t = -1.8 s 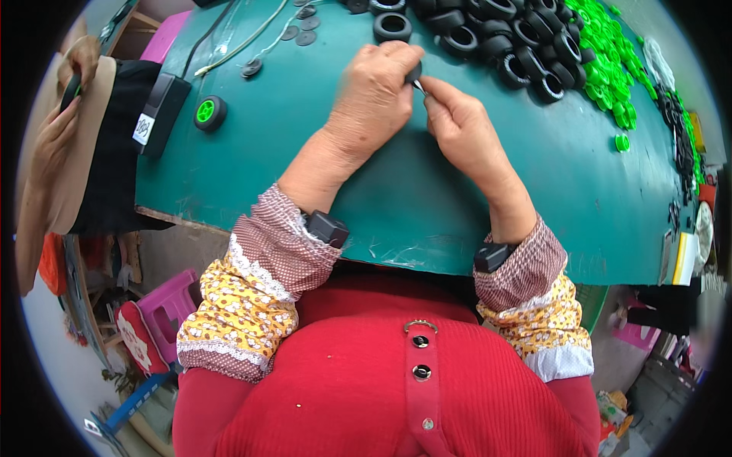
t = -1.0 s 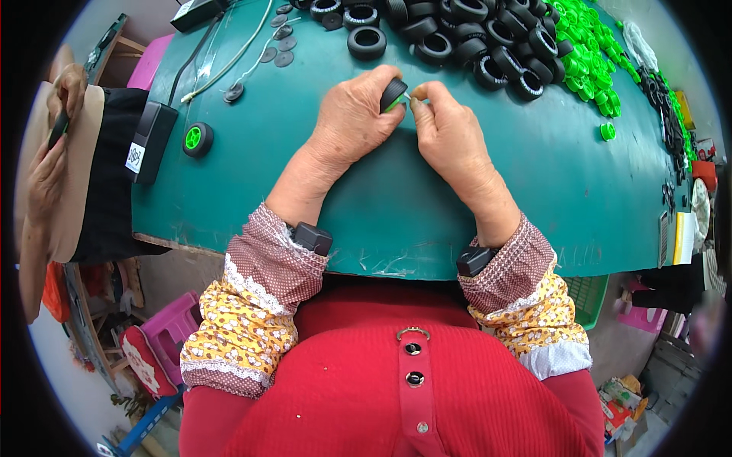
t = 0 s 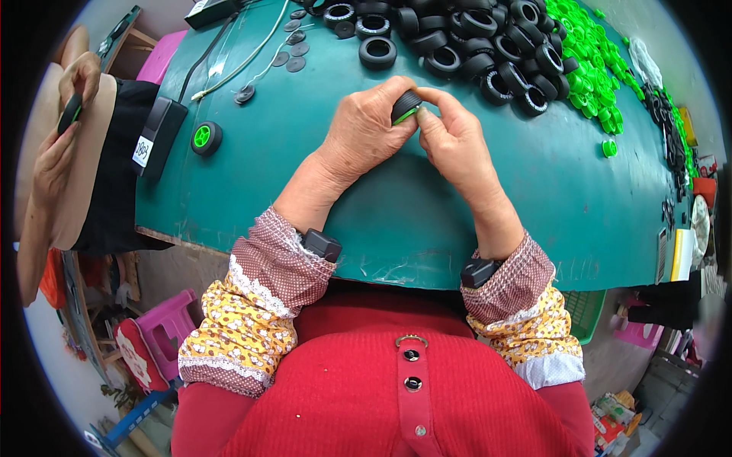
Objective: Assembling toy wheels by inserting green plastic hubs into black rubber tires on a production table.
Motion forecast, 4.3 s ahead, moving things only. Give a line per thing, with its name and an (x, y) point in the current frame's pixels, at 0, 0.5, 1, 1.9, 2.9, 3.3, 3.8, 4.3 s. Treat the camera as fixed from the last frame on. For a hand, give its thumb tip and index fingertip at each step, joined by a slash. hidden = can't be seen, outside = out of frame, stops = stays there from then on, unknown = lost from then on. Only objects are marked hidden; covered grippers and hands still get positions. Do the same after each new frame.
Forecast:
yellow-handled screwdriver: (438, 143) (455, 177) hidden hidden hidden hidden hidden hidden
left hand: (415, 113)/(413, 89) (417, 114)/(412, 89) (416, 115)/(413, 91) (414, 117)/(411, 98) (424, 116)/(420, 80) (410, 119)/(408, 95) (423, 107)/(418, 75) (417, 115)/(415, 90)
right hand: (419, 112)/(413, 92) (422, 114)/(411, 96) (421, 111)/(416, 95) (425, 118)/(423, 97) (431, 108)/(428, 89) (422, 118)/(421, 97) stops

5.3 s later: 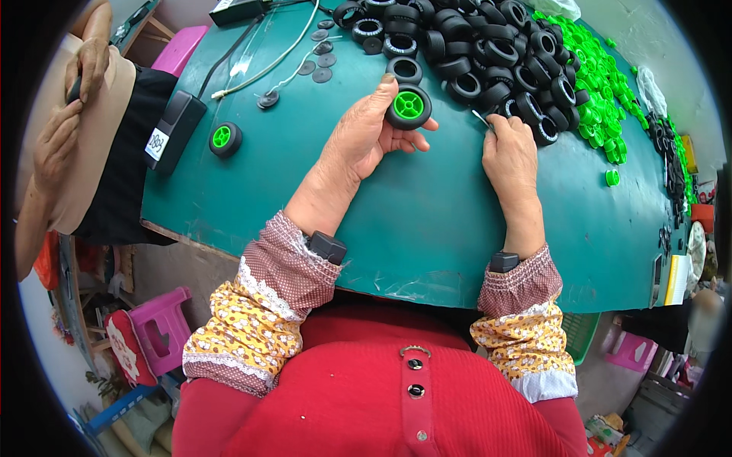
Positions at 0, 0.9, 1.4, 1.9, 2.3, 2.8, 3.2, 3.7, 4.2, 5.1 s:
black toy wheel with green hub: (408, 106) (429, 139) (438, 144) (428, 121) (427, 123) (433, 134) (442, 137) (424, 133) (441, 138) (423, 136)
yellow-handled screwdriver: (485, 122) (506, 155) stops
left hand: (385, 75)/(419, 100) (428, 103)/(427, 111) (436, 113)/(433, 119) (426, 96)/(429, 105) (413, 100)/(419, 106) (445, 115)/(433, 114) (444, 119)/(439, 119) (425, 100)/(427, 115) (442, 113)/(440, 120) (428, 93)/(428, 114)
right hand: (492, 132)/(492, 120) (444, 110)/(426, 129) (453, 111)/(431, 134) (468, 104)/(435, 118) (449, 114)/(430, 123) (454, 112)/(425, 121) (464, 112)/(432, 121) (440, 114)/(426, 119) (461, 116)/(444, 131) (445, 116)/(424, 137)

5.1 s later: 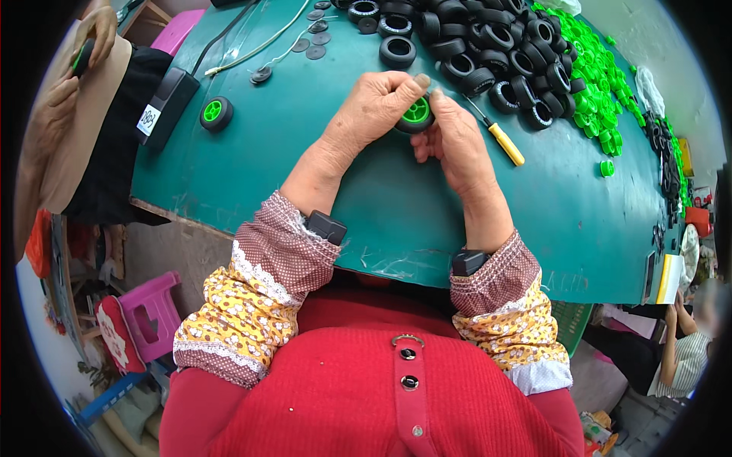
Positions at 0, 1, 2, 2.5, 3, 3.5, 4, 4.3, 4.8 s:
black toy wheel with green hub: (414, 111) (431, 118) (431, 116) (428, 95) (435, 115) (416, 101) (400, 104) (399, 105) (404, 119)
left hand: (421, 68)/(420, 90) (432, 84)/(435, 96) (429, 79)/(435, 96) (409, 74)/(421, 91) (432, 85)/(432, 91) (414, 69)/(415, 88) (372, 45)/(419, 80) (371, 60)/(427, 85) (398, 73)/(416, 94)
right hand: (437, 92)/(416, 113) (457, 88)/(426, 113) (457, 87)/(424, 100) (458, 93)/(420, 99) (457, 86)/(430, 109) (432, 93)/(413, 109) (386, 132)/(417, 88) (387, 134)/(413, 90) (389, 141)/(410, 94)

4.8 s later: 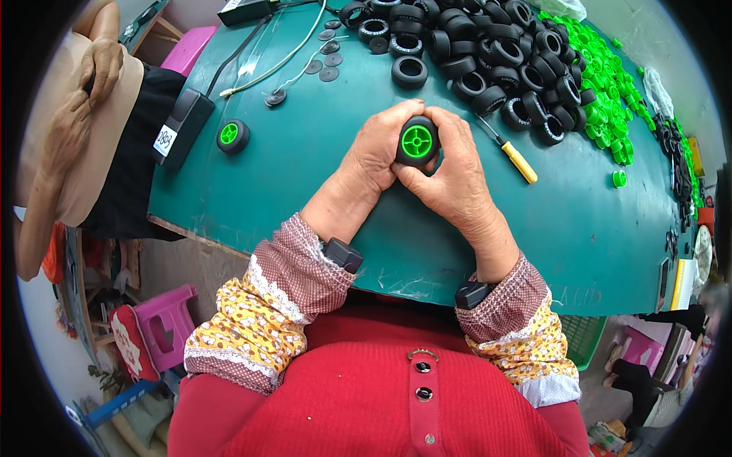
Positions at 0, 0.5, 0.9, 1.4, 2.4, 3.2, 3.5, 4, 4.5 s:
black toy wheel with green hub: (417, 142) (430, 123) (431, 144) (436, 143) (426, 135) (438, 139) (420, 128) (435, 125) (424, 143)
left hand: (410, 95)/(429, 116) (424, 98)/(434, 102) (445, 119)/(442, 117) (448, 157)/(453, 158) (422, 98)/(429, 110) (437, 99)/(437, 112) (425, 87)/(425, 96) (426, 89)/(447, 109) (415, 86)/(439, 104)
right hand: (403, 165)/(422, 117) (421, 130)/(432, 114) (405, 162)/(440, 103) (414, 169)/(427, 115) (445, 119)/(431, 132) (460, 112)/(434, 137) (401, 160)/(425, 114) (411, 148)/(446, 102) (404, 168)/(424, 114)

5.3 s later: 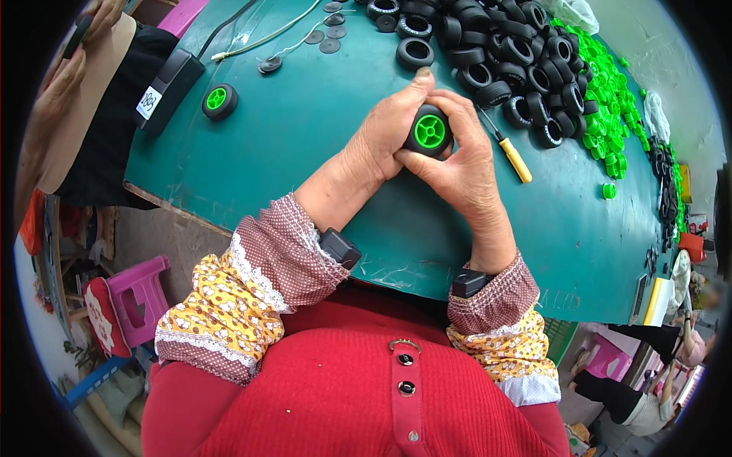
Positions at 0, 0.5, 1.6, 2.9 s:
black toy wheel with green hub: (429, 131) (430, 121) (449, 127) (434, 132)
left hand: (420, 69)/(440, 89) (419, 71)/(440, 90) (431, 84)/(454, 108) (426, 84)/(442, 100)
right hand: (401, 155)/(426, 103) (405, 145)/(432, 97) (412, 144)/(450, 106) (406, 148)/(434, 104)

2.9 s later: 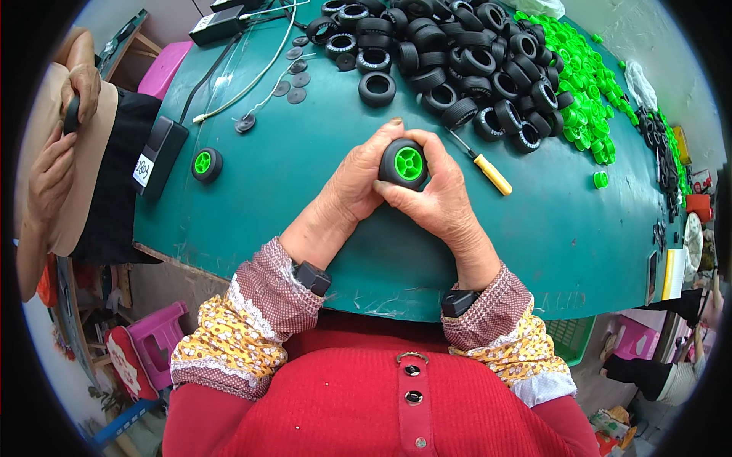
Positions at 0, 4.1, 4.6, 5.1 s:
black toy wheel with green hub: (405, 165) (430, 162) stops

